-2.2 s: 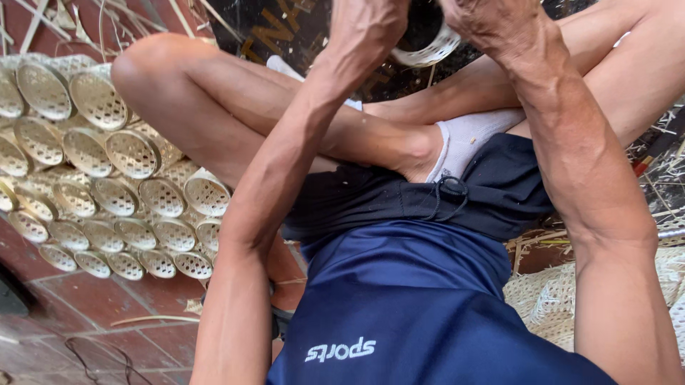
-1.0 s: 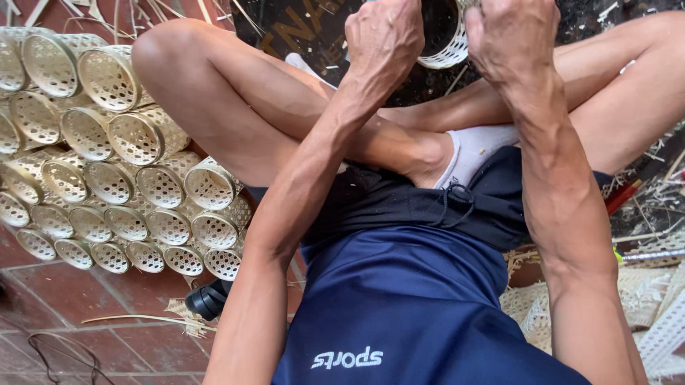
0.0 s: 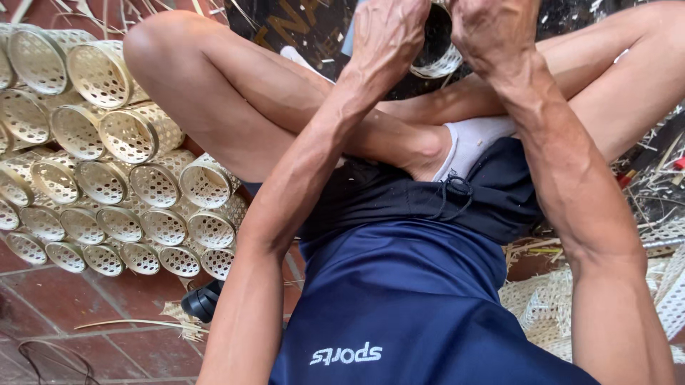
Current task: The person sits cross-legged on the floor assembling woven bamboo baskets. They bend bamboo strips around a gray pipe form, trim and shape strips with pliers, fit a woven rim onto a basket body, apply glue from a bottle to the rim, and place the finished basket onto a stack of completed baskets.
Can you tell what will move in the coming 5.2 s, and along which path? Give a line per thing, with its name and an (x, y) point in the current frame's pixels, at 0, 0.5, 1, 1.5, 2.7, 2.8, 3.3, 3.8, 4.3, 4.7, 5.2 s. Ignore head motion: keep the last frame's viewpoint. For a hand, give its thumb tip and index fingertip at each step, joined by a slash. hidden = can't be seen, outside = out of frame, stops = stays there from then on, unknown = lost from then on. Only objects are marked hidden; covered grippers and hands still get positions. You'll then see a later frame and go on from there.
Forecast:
woven bamboo basket body: (437, 45) (436, 48) outside stops
gray plastic pipe: (349, 37) (349, 37) (349, 37) (349, 37) outside outside outside outside (493, 21) (512, 80) (584, 195)
thin bamboo rim strip: hidden hidden hidden hidden outside outside outside (676, 56) (581, 133) (444, 192) (421, 114)
left hand: (428, 12)/(419, 7) (412, 35)/(409, 35) (390, 72)/(390, 23) (401, 85)/(391, 82) outside outside outside (481, 31)/(508, 48) (426, 82)/(463, 96) (404, 154)/(474, 175) (461, 204)/(514, 230)
right hand: (457, 6)/(458, 11) (466, 34)/(471, 24) (459, 63)/(480, 37) (457, 88)/(456, 87) outside outside outside (603, 44)/(620, 25) outside (480, 101)/(460, 91) (434, 213)/(425, 203)

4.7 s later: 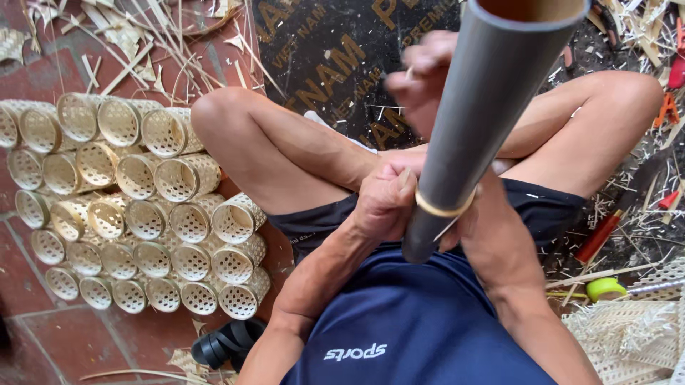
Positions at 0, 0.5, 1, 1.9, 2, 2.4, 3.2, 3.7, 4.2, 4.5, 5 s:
gray plastic pipe: (476, 118) (530, 195) (425, 57) (502, 157) (523, 132) (465, 79) (469, 88) (394, 42) (297, 19) (345, 86) (345, 86)
thin bamboo rim strip: (441, 210) (422, 152) (424, 112) (457, 218) (456, 170) (438, 109) (427, 111) (382, 38) outside (390, 145) (389, 76)
left hand: (406, 173)/(463, 193) (451, 210)/(499, 238) (422, 94)/(395, 41) (434, 190)/(496, 176) (443, 170)/(458, 123) (436, 129)/(429, 66) (429, 126)/(436, 119) (384, 86)/outside (311, 15)/outside (416, 84)/(414, 85) (373, 56)/(382, 40)
right hand: (466, 141)/(450, 134) (439, 242)/(431, 234) (461, 127)/(485, 108) (476, 131)/(427, 138) (458, 107)/(419, 93) (454, 125)/(452, 128) (445, 122)/(456, 66) (405, 60)/(402, 61) (457, 24)/(442, 53) (431, 93)/(443, 102) (626, 81)/(638, 78)

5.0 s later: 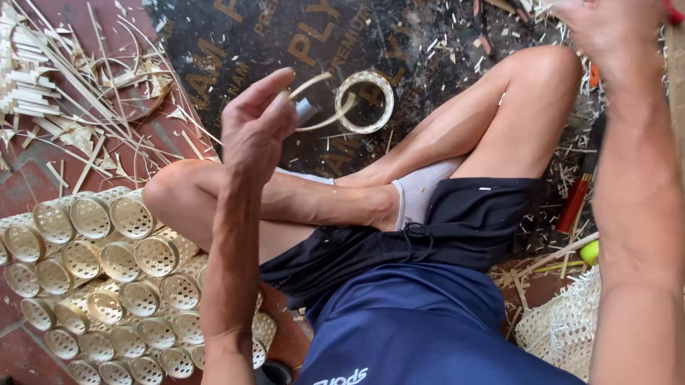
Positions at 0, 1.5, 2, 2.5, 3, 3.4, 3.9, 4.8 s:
thin bamboo rim strip: (310, 107) (256, 148) (263, 157) (282, 225) (253, 152) (263, 153) (253, 164) (263, 157)
dark cutting pliers: (495, 18) (304, 172) (306, 186) (343, 190) (335, 168) (328, 182) (346, 199) (349, 209)
left hand: (288, 94)/(293, 76) (271, 169)/(269, 163) (275, 186)/(275, 185) (254, 150)/(266, 142) (270, 183)/(271, 166) (288, 187)/(289, 167) (298, 204)/(301, 192) (305, 215)/(303, 207)
right hand: (555, 38)/(566, 31) (342, 193)/(328, 189) (350, 216)/(331, 207) (369, 199)/(370, 198) (373, 201)/(347, 178) (363, 210)/(341, 195) (373, 220)/(363, 213) (381, 234)/(378, 225)

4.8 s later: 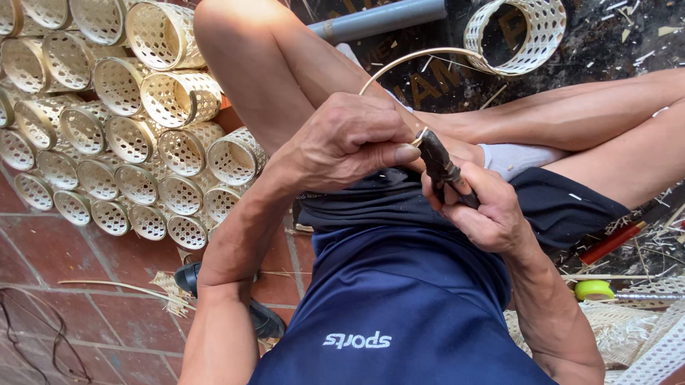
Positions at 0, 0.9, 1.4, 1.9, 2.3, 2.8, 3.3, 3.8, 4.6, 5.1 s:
woven bamboo basket body: (515, 32) (515, 32) (515, 32) (515, 32) (515, 32) (519, 44) (525, 39) (518, 47) (508, 78) (503, 73)
thin bamboo rim strip: (398, 60) (472, 74) (523, 146) (525, 70) (522, 19) (514, 19) (523, 10) (486, 24) hidden hidden
left hand: (412, 157)/(411, 145) (364, 64)/(386, 72) (464, 155)/(475, 162) (453, 150)/(480, 139) (478, 106)/(492, 93) (488, 101)/(504, 87) (502, 83)/(510, 81) (491, 80)/(486, 84) (472, 95)/(477, 89) (472, 94)/(469, 89)

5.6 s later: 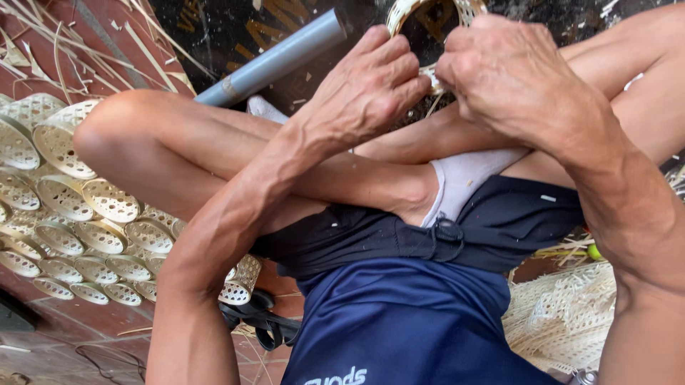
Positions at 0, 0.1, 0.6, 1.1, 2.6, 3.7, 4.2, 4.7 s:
woven bamboo basket body: (437, 32) (437, 29) (429, 18) (430, 28) (456, 83) (457, 80) (458, 79) (457, 72)
thin bamboo rim strip: (400, 16) outside (433, 29) (432, 47) hidden hidden hidden hidden
left hand: (411, 97)/(410, 90) (413, 107)/(413, 92) (404, 123)/(410, 103) (398, 127)/(399, 116) (418, 104)/(430, 94) (420, 101)/(430, 89) (430, 88)/(435, 83) (427, 97)/(433, 91)
right hand: (459, 79)/(459, 80) (458, 85)/(463, 87) (474, 107)/(451, 82) (463, 109)/(455, 94) (514, 199)/(520, 188) (489, 162)/(500, 152) unknown

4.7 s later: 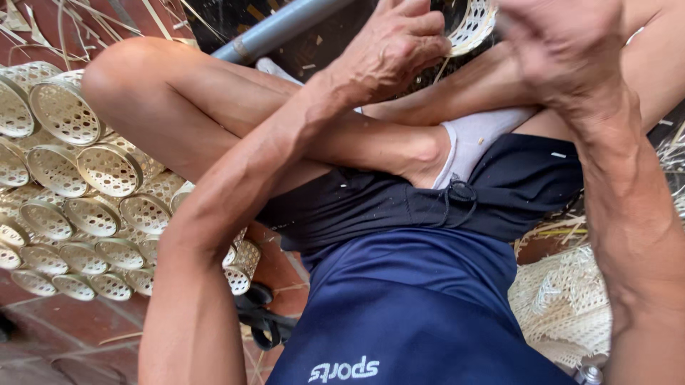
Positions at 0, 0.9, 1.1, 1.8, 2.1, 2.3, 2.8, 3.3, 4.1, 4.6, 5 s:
woven bamboo basket body: (467, 24) (442, 81) (444, 155) (440, 170) (435, 175) stops
thin bamboo rim strip: hidden (441, 43) (482, 166) (442, 151) (436, 168) (438, 172) (435, 193) (435, 188) (435, 185) (437, 179) (437, 177)
left hand: (433, 61)/(440, 55) (403, 156)/(431, 134) (408, 212)/(431, 197) (415, 234)/(434, 218) (404, 238)/(417, 222) (401, 241)/(408, 225) (401, 248)/(408, 227) (389, 249)/(393, 235) (390, 245)/(403, 225) (405, 241)/(417, 223) (406, 239)/(419, 219)

